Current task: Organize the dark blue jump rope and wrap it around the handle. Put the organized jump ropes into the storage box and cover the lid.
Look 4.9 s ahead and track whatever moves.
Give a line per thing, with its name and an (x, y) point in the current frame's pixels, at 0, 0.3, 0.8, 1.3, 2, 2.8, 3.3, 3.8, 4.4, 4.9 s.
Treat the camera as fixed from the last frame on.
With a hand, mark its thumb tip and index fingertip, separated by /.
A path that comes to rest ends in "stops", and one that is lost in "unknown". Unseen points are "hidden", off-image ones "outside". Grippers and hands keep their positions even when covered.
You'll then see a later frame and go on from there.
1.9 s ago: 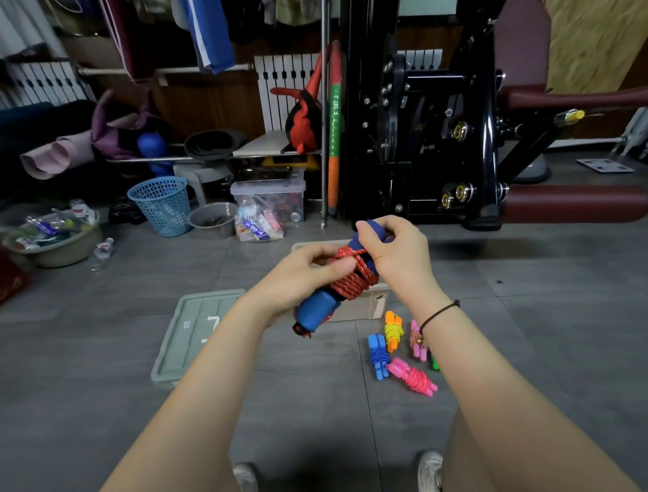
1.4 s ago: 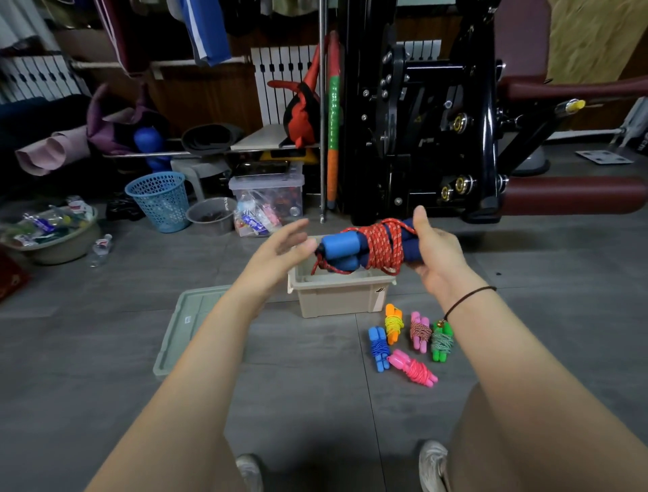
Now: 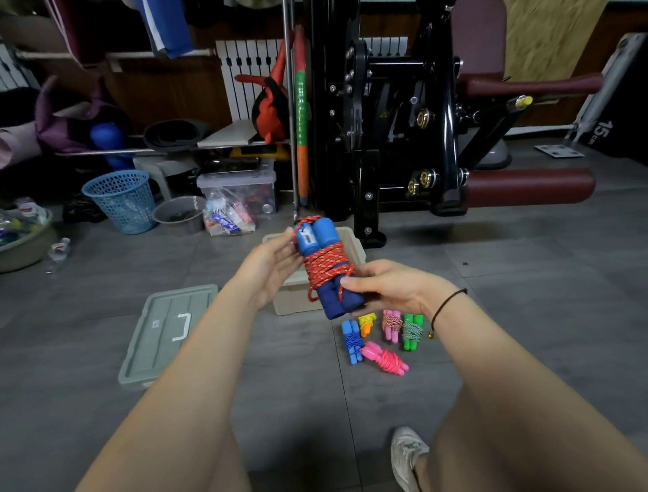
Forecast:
dark blue jump rope with red cord: (328, 266) (358, 289) (404, 308) (368, 300) (362, 318) (361, 285) (330, 302) (328, 325) (322, 327) (321, 323)
bright pink jump rope: (386, 359) (386, 359) (386, 359) (386, 359) (386, 359) (386, 359) (386, 359) (386, 359) (386, 359) (374, 350)
beige plastic storage box: (309, 272) (309, 272) (309, 272) (309, 272) (302, 275) (296, 320) (292, 317) (292, 317) (280, 319) (278, 329)
left hand: (295, 231)/(304, 234) (330, 261)/(333, 252) (327, 289)/(323, 275) (300, 287)/(305, 264) (289, 301)/(280, 299) (291, 366)/(298, 362) (336, 303)/(328, 292) (330, 327)/(321, 322) (321, 334)/(320, 327) (324, 336)/(327, 331)
right hand: (340, 285)/(335, 286) (363, 300)/(360, 297) (403, 323)/(401, 325) (369, 316)/(370, 319) (361, 330)/(363, 328) (360, 301)/(360, 298) (346, 312)/(349, 309) (347, 316)/(347, 302) (335, 312)/(335, 299) (368, 357)/(379, 335)

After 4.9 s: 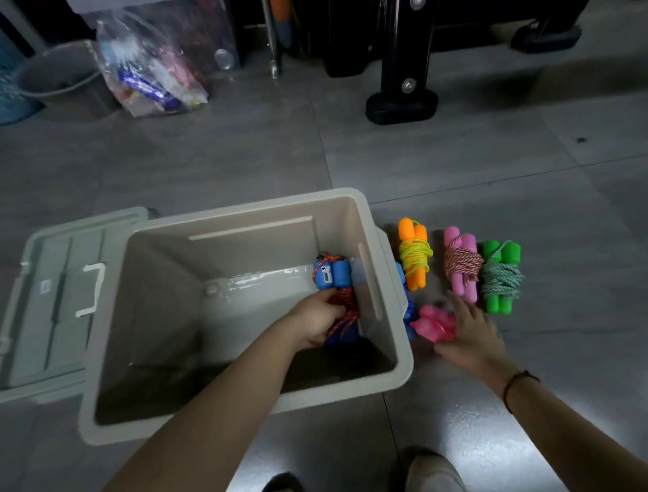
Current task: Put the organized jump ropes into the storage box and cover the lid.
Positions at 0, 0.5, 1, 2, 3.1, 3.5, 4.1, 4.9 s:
bright pink jump rope: (437, 325) (468, 273) (309, 252) (298, 310) (305, 306) (297, 306) (297, 313) (297, 313)
light blue jump rope with blue cord: (406, 302) (406, 302) (410, 299) (418, 292) (351, 261) (344, 264) (341, 258) (269, 309)
left hand: (342, 310)/(348, 295) (318, 279)/(332, 269) (318, 246)/(300, 221) (286, 311)/(282, 301) (296, 310)/(296, 279) (293, 295)/(283, 268) (348, 268)/(340, 248) (270, 305)/(268, 304)
right hand: (431, 344)/(447, 295) (441, 282)/(464, 277) (348, 277)/(368, 221) (413, 320)/(413, 310) (353, 303)/(360, 269) (342, 302)/(356, 274) (345, 301)/(358, 272) (403, 284)/(423, 259)

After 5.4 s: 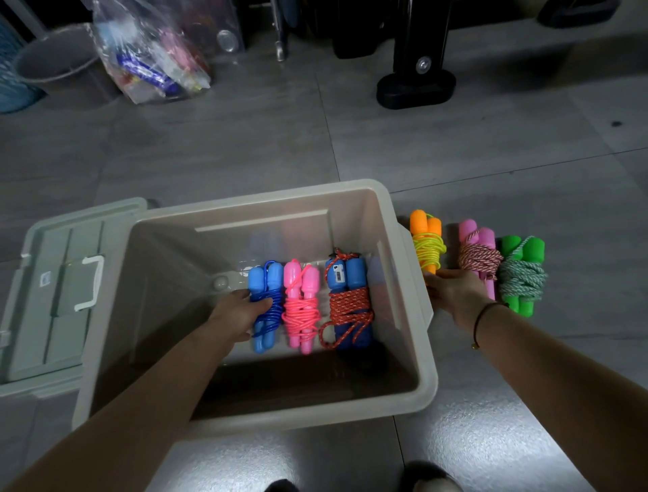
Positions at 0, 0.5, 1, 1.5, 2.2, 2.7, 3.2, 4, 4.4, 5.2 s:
light blue jump rope with blue cord: (266, 306) (255, 315) stops
orange jump rope with yellow cord: (427, 244) (484, 167) (320, 210) (338, 253) (329, 240) (236, 264) (216, 318) (227, 321) (212, 341) (212, 341)
green jump rope: (521, 276) (521, 276) (521, 276) (521, 276) (521, 276) (521, 276) (521, 276) (522, 275) (510, 244) (309, 231)
left hand: (271, 298)/(263, 291) (299, 238)/(304, 223) (290, 195)/(274, 132) (277, 189)/(288, 222) (251, 198)/(266, 188) (269, 280)/(261, 256) (237, 324)/(221, 301) (230, 304)/(214, 270) (251, 273)/(255, 242) (316, 240)/(301, 202)
right hand: (418, 274)/(419, 280) (476, 233)/(472, 232) (379, 240)/(370, 222) (408, 225)/(391, 236) (375, 254)/(378, 262) (325, 288)/(326, 279) (410, 267)/(398, 259) (504, 311)/(527, 292) (508, 281)/(507, 259) (376, 281)/(389, 230)

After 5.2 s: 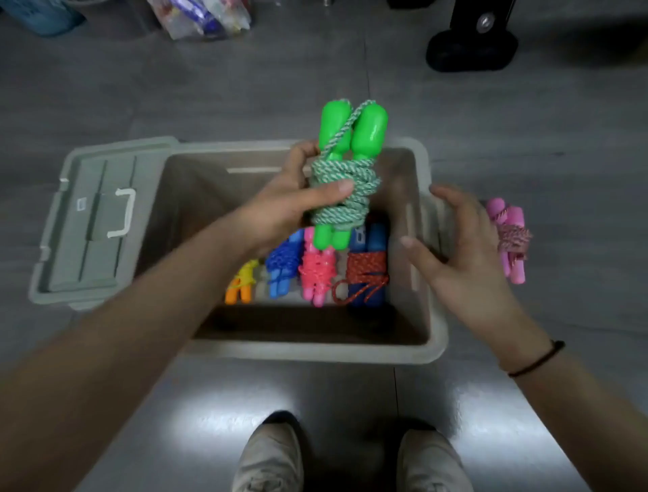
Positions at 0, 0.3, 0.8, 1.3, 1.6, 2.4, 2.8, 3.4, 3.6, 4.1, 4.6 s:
green jump rope: (345, 181) (328, 300) (361, 291) (351, 292) stops
pink jump rope with striped cord: (509, 239) (509, 239) (509, 239) (510, 236) (516, 238) (251, 260) (266, 301) (269, 302) (268, 302) (263, 299) (263, 299)
beige plastic storage box: (292, 251) (292, 251) (292, 251) (292, 251) (292, 251) (292, 251) (292, 251) (292, 251) (292, 251) (273, 237) (261, 241)
left hand: (351, 190)/(340, 152) (333, 300)/(349, 276) (362, 296)/(373, 268) (350, 289)/(358, 269) (345, 280)/(351, 266) (279, 252)/(277, 236) (285, 299)/(286, 280) (287, 297)/(290, 275) (286, 298)/(289, 277) (277, 263)/(285, 256) (267, 275)/(275, 269)
right hand: (405, 240)/(425, 192) (412, 224)/(424, 182) (436, 208)/(433, 176) (485, 274)/(494, 240) (488, 250)/(506, 226) (385, 239)/(389, 196) (390, 238)/(395, 196) (398, 239)/(402, 196) (416, 230)/(420, 178) (421, 230)/(421, 177) (419, 233)/(415, 182)

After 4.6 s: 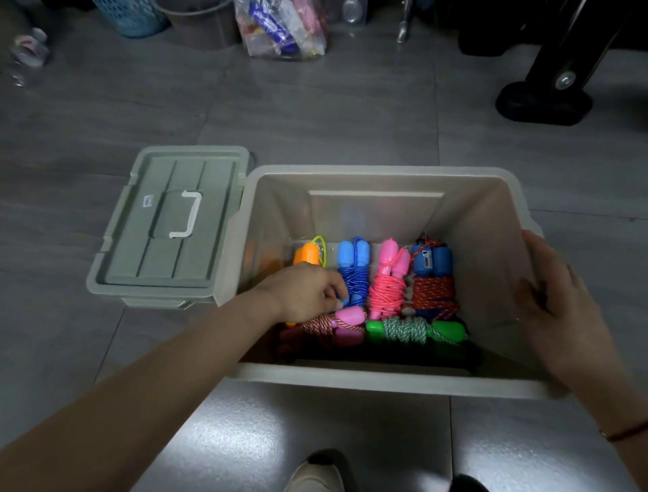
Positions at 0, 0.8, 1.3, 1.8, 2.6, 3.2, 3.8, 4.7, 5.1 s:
beige plastic storage box: (382, 277) (371, 276) stops
pale green lid with white handle: (172, 220) (172, 220) hidden hidden (136, 81) (392, 294) (380, 265) (376, 259) (373, 257)

